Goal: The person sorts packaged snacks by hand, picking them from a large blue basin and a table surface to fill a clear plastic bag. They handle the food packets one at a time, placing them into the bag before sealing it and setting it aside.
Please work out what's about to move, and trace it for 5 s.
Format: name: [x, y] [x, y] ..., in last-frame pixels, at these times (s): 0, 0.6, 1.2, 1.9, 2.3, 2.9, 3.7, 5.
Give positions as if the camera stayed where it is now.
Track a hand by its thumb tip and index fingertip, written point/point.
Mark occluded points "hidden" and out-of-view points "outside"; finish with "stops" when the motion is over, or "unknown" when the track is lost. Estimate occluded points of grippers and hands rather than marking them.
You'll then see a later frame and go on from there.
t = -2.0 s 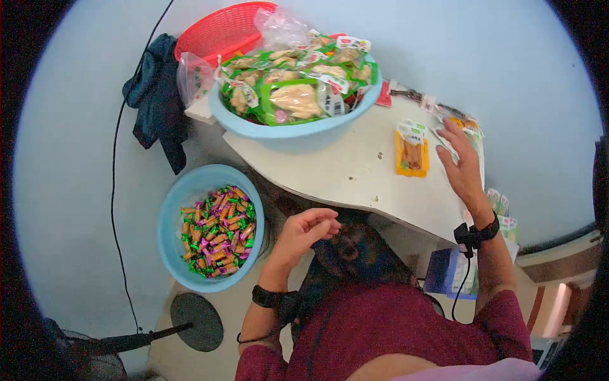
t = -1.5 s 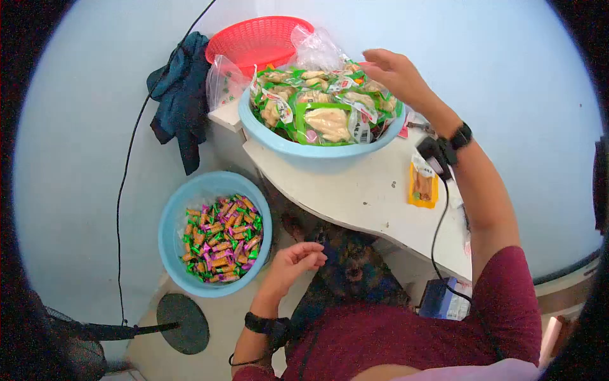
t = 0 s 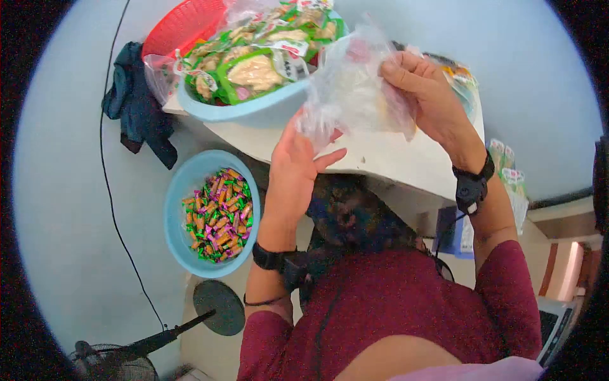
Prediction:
clear zip bag: [357, 88] [362, 136] [363, 153] [365, 150] [359, 161] [354, 153] [334, 156] [331, 171]
left hand: [307, 131]/[312, 108] [298, 141]/[302, 137] [321, 158]/[325, 159] [322, 165]/[322, 162] [303, 169]/[304, 176] [323, 162]/[317, 156] [392, 171]/[376, 161] [356, 175]/[353, 169]
right hand: [385, 65]/[379, 74] [426, 98]/[423, 105] [427, 111]/[425, 120] [421, 127]/[418, 137] [409, 137]/[408, 144] [404, 136]/[403, 145] [386, 143]/[384, 157] [380, 141]/[378, 133]

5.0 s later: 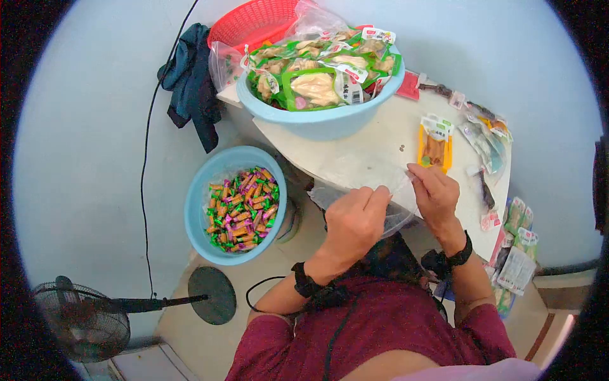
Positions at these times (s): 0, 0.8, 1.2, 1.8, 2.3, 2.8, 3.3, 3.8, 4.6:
clear zip bag: [362, 193] [332, 193] [342, 195] [390, 184] [402, 178] [403, 172] [388, 172] [370, 174] [352, 178]
stack of yellow snack packets: [435, 145] [435, 145] [435, 145] [435, 145] [430, 150] [443, 132] [461, 114] [459, 114] [465, 105]
left hand: [385, 200]/[384, 194] [340, 206]/[341, 198] [350, 207]/[346, 204] [384, 197]/[390, 195] [395, 191]/[397, 191] [399, 184]/[402, 184] [391, 184]/[395, 183] [373, 184]/[374, 184] [343, 189]/[346, 187]
right hand: [412, 176]/[412, 167] [383, 175]/[381, 170] [391, 186]/[388, 180] [440, 174]/[443, 160] [428, 143]/[436, 114] [451, 120]/[456, 114] [473, 112]/[474, 116] [474, 113]/[477, 112] [479, 113]/[483, 110]

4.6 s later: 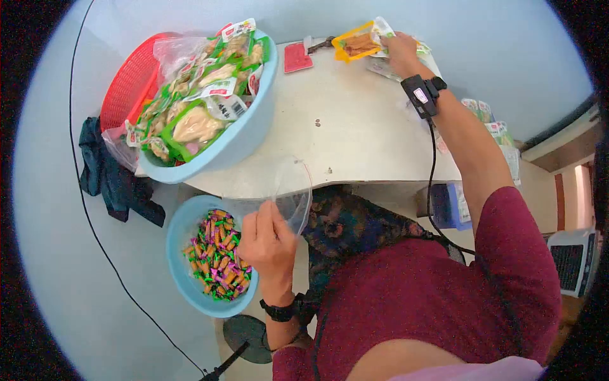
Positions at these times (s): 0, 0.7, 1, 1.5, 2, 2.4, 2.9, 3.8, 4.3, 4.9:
clear zip bag: [272, 190] [263, 193] [257, 180] [256, 161] [260, 151] [262, 156] [262, 150] [259, 156] [260, 157] [267, 159]
stack of yellow snack packets: [363, 42] [360, 55] [359, 55] [362, 53] [357, 61] stops
green snack packet: [217, 75] [217, 75] [217, 75] [217, 75] [217, 75] [236, 44] [365, 63] [365, 115] stops
green snack packet: [203, 122] [203, 122] [203, 122] [203, 122] [203, 122] [203, 122] [203, 122] [197, 115] [347, 54] [370, 93]
left hand: [270, 206]/[271, 203] [271, 210]/[269, 209] [251, 198]/[246, 192] [242, 164]/[241, 164] [241, 148]/[239, 144] [242, 148]/[240, 147] [243, 144]/[241, 146] [241, 152]/[239, 150] [239, 149]/[239, 152] [248, 150]/[247, 152]
right hand: [380, 42]/[383, 37] [375, 54]/[374, 48] [375, 47]/[376, 40] [374, 37]/[382, 28] [215, 102]/[205, 78] [242, 10]/[238, 14] [378, 44]/[375, 45] [212, 96]/[210, 79] [369, 42]/[367, 42] [379, 106]/[375, 86]

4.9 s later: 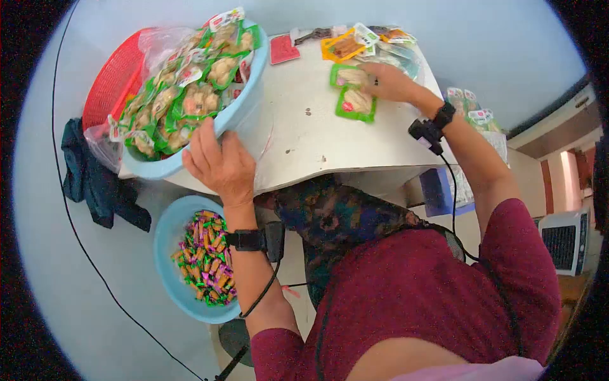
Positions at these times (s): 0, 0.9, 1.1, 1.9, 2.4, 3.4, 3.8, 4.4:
clear zip bag: [252, 143] [255, 135] [255, 133] [257, 135] [259, 142] [262, 143] [264, 146] [254, 164]
green snack packet: [357, 103] [357, 103] [357, 103] [326, 56] [298, 45] hidden hidden hidden
green snack packet: [354, 76] [354, 111] [356, 112] [318, 51] [290, 40] stops
left hand: [233, 134]/[232, 136] [232, 133]/[229, 135] [230, 133]/[227, 136] [233, 137]/[232, 138] [235, 134]/[231, 136] [236, 137]/[234, 141] [236, 137]/[235, 141] [226, 158]/[223, 158]
right hand: [364, 89]/[359, 70] [359, 92]/[358, 89] [352, 100]/[339, 82] [338, 71]/[331, 53] [284, 18]/[292, 5] [240, 51]/[244, 58] [251, 68]/[248, 68] [245, 75]/[247, 76]

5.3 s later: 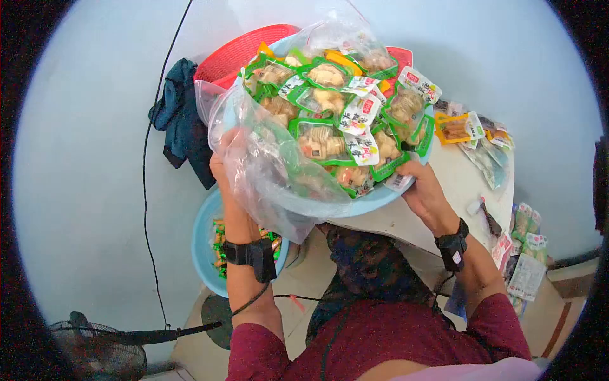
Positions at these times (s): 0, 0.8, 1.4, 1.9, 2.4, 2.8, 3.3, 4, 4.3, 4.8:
clear zip bag: [276, 171] [286, 142] [299, 118] [315, 107] [322, 115] [325, 121] [336, 135] [350, 122] [360, 138] [343, 158]
large blue basin of snack packets: [328, 124] [325, 92] [330, 80] [335, 74] [333, 81] [332, 86] [334, 88] [351, 71] [356, 69] [351, 87]
left hand: [241, 133]/[248, 131] [250, 115]/[252, 118] [263, 100]/[261, 99] [278, 86]/[272, 87] [278, 93]/[276, 92] [278, 101]/[272, 99] [291, 114]/[286, 109] [310, 100]/[307, 99] [316, 107]/[313, 104] [305, 137]/[300, 130]
right hand: [400, 168]/[394, 147] [384, 122]/[380, 110] [372, 107]/[370, 97] [377, 108]/[374, 98] [407, 108]/[401, 99] [434, 93]/[440, 88] [364, 130]/[389, 103] [369, 113]/[382, 101] [377, 132]/[373, 117] [398, 147]/[395, 126]

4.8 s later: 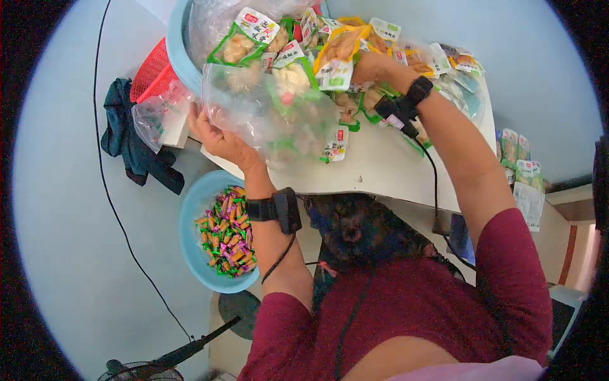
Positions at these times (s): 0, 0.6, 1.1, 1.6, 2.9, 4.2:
clear zip bag: [266, 114] [309, 132] [351, 112] [376, 114] [360, 152] [357, 62]
bunch of clear plastic bags: hidden [306, 48] [342, 45] [422, 64] [473, 71] [474, 76]
left hand: [217, 106]/[214, 101] [282, 123]/[281, 119] [330, 109]/[314, 102] [344, 101]/[333, 92] [307, 132]/[307, 133] [291, 7]/[299, 3]
right hand: [336, 87]/[329, 66] [372, 40]/[372, 32] [415, 60]/[418, 53] [427, 96]/[425, 77] [464, 84]/[467, 75] [477, 67]/[461, 47]

